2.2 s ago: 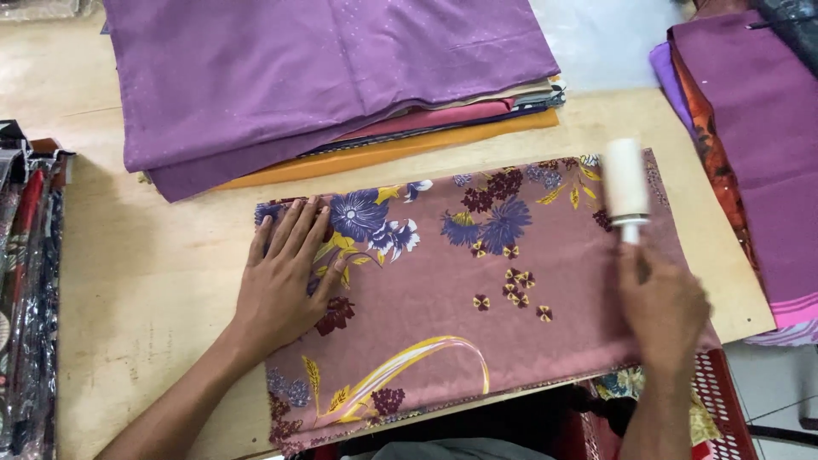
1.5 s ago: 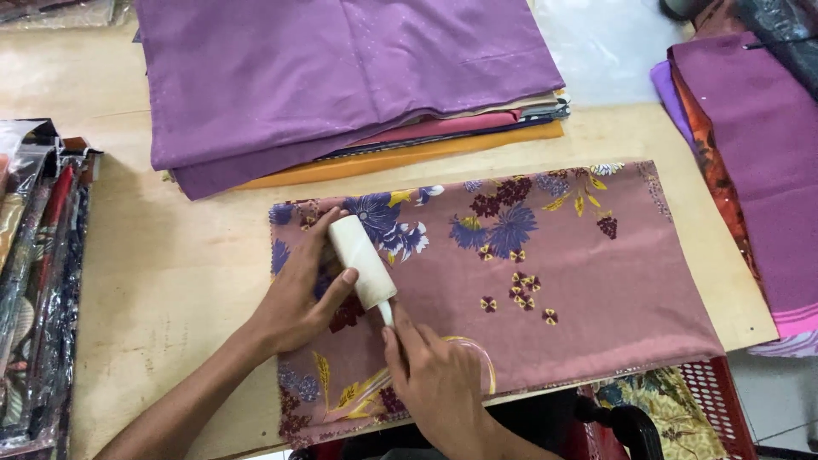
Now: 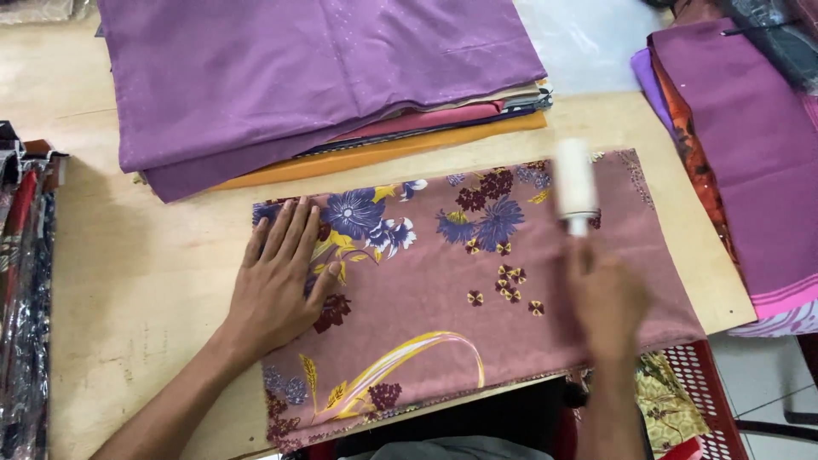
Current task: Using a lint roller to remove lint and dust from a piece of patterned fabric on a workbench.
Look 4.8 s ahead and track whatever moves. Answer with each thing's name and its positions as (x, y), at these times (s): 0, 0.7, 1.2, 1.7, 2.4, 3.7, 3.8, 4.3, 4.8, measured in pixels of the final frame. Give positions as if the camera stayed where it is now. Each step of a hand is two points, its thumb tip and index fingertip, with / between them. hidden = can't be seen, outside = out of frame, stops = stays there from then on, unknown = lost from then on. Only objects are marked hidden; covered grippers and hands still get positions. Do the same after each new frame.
white lint roller: (576, 202) (389, 286) (669, 236) (397, 319) (565, 275) (622, 316) (568, 317) (308, 458) (563, 302)
left hand: (340, 266)/(318, 210) (354, 292)/(342, 224) (365, 303)/(366, 241) (352, 300)/(348, 229) (372, 311)/(372, 243) (347, 273)/(340, 216) (344, 271)/(340, 214) (328, 251)/(322, 206) (393, 350)/(409, 282)
right hand: (571, 240)/(577, 268) (416, 337)/(429, 338) (656, 274)/(665, 267) (431, 371)/(434, 352) (566, 338)/(576, 351) (616, 366)/(628, 343) (569, 373)/(580, 353) (389, 456)/(387, 421) (560, 356)/(567, 368)

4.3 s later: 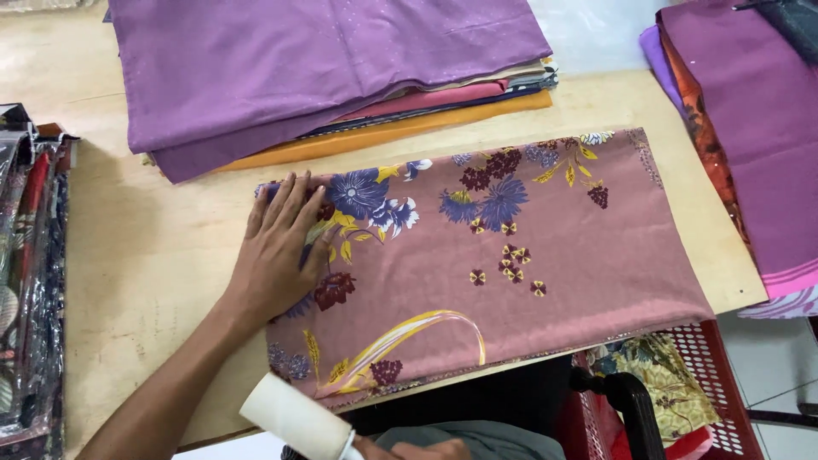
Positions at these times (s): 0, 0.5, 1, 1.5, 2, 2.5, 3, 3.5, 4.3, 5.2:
white lint roller: (314, 432) (568, 284) (500, 275) (661, 239) (416, 263) (671, 174) (596, 34) (640, 25) stops
mauve floral patterned fabric: (476, 268) (476, 268) (476, 268) (476, 268) (476, 268) (476, 268) (476, 268) (476, 268) (461, 269) (662, 185)
left hand: (333, 231)/(327, 187) (398, 328)/(414, 261) (357, 255)/(346, 198) (345, 248)/(331, 190) (343, 244)/(328, 185) (344, 243)/(328, 185) (385, 256)/(387, 198) (538, 215)/(562, 186) (611, 139)/(617, 126) unknown
right hand: (394, 434)/(392, 400) (566, 338)/(573, 351) (523, 338)/(534, 342) (654, 281)/(671, 292) (451, 310)/(460, 312) (676, 214)/(675, 200) (601, 58)/(602, 72) (673, 152)/(685, 146) (664, 296)/(664, 307) unknown

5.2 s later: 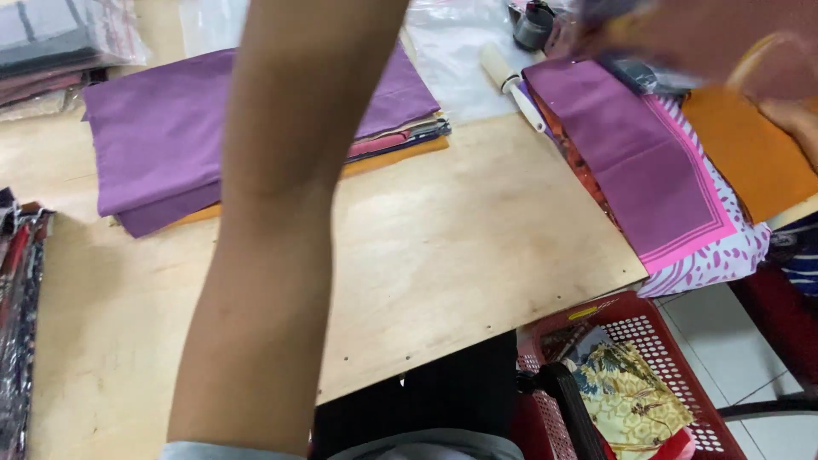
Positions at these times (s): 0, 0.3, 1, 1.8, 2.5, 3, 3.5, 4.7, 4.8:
white lint roller: (509, 82) (509, 82) (509, 82) (509, 82) (509, 82) (509, 82) hidden (374, 199) (341, 247)
mauve floral patterned fabric: (487, 181) (559, 100) (425, 244) (409, 250) stops

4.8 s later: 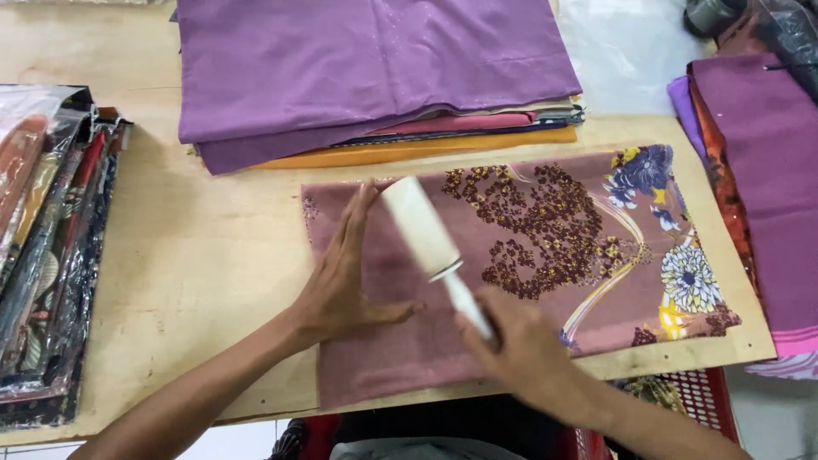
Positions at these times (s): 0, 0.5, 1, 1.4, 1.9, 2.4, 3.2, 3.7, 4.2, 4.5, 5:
white lint roller: (437, 256) (405, 289) (498, 267) (700, 246) (500, 337) (673, 294) (729, 322) (476, 382) (657, 312) (382, 379) (521, 328)
left hand: (420, 311)/(363, 190) (407, 334)/(365, 221) (415, 322)/(386, 239) (413, 323)/(387, 242) (427, 360)/(424, 275) (428, 370)/(432, 283) (431, 390)/(427, 277) (431, 393)/(426, 276) (422, 346)/(409, 259) (336, 332)/(336, 243) (412, 358)/(421, 293)
right hand: (464, 318)/(468, 307) (417, 354)/(421, 325) (503, 324)/(519, 299) (691, 293)/(705, 274) (519, 402)/(524, 365) (665, 356)/(678, 337) (722, 375)/(735, 356) (507, 440)/(511, 403) (644, 372)/(662, 347) (413, 438)/(414, 396) (527, 394)/(542, 363)

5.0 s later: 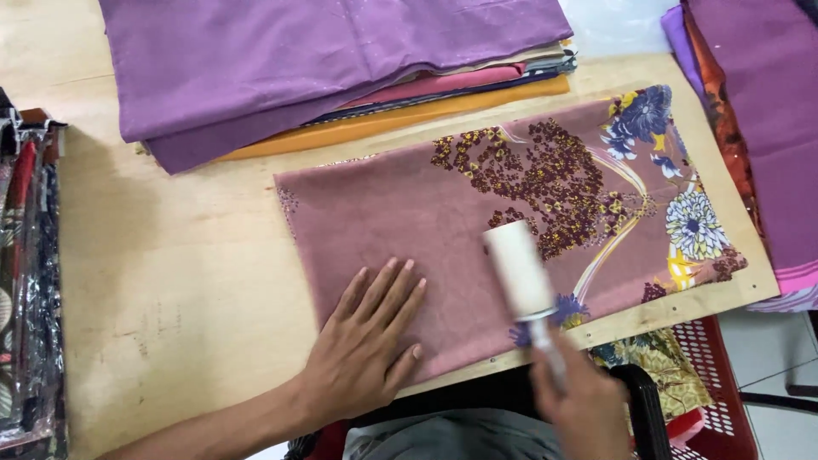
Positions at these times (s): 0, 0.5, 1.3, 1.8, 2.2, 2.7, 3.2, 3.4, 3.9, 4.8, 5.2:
white lint roller: (529, 300) (735, 269) (740, 271) (493, 268) (703, 201) (461, 215) (671, 139) (565, 166) (523, 168) (490, 224) (697, 164)
left hand: (422, 348)/(424, 280) (432, 355)/(429, 283) (458, 351)/(453, 267) (397, 241)/(365, 180) (396, 237)/(360, 177) (381, 236)/(351, 180) (377, 236)/(345, 178) (366, 230)/(331, 178) (353, 228)/(321, 178) (407, 278)/(388, 211) (407, 280)/(393, 214)
right hand: (539, 363)/(551, 330) (719, 320)/(736, 300) (729, 317)/(740, 298) (516, 326)/(519, 290) (693, 247)/(704, 234) (492, 262)/(494, 233) (664, 187)/(676, 171) (566, 233)/(580, 204) (522, 223)/(536, 200) (528, 281)/(515, 252) (689, 209)/(699, 198)

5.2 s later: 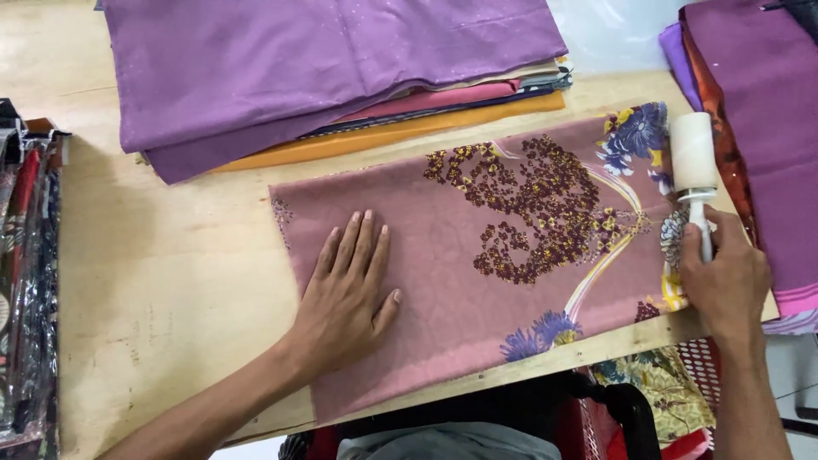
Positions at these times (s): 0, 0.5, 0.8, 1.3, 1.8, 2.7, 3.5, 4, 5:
white lint roller: (695, 181) (430, 295) (409, 291) (540, 235) (601, 232) (666, 246) (733, 285) (513, 361) (575, 266)
left hand: (398, 292)/(386, 227) (426, 337)/(379, 223) (414, 324)/(364, 222) (418, 307)/(391, 226) (421, 316)/(391, 233) (432, 350)/(432, 262) (434, 382)/(436, 270) (438, 388)/(447, 273) (391, 264)/(364, 198)
right hand: (687, 227)/(698, 216) (448, 356)/(452, 325) (425, 346)/(425, 311) (544, 288)/(559, 260) (599, 294)/(618, 251) (657, 302)/(674, 277) (724, 328)/(738, 311) (538, 399)/(555, 416) (582, 323)/(595, 289)

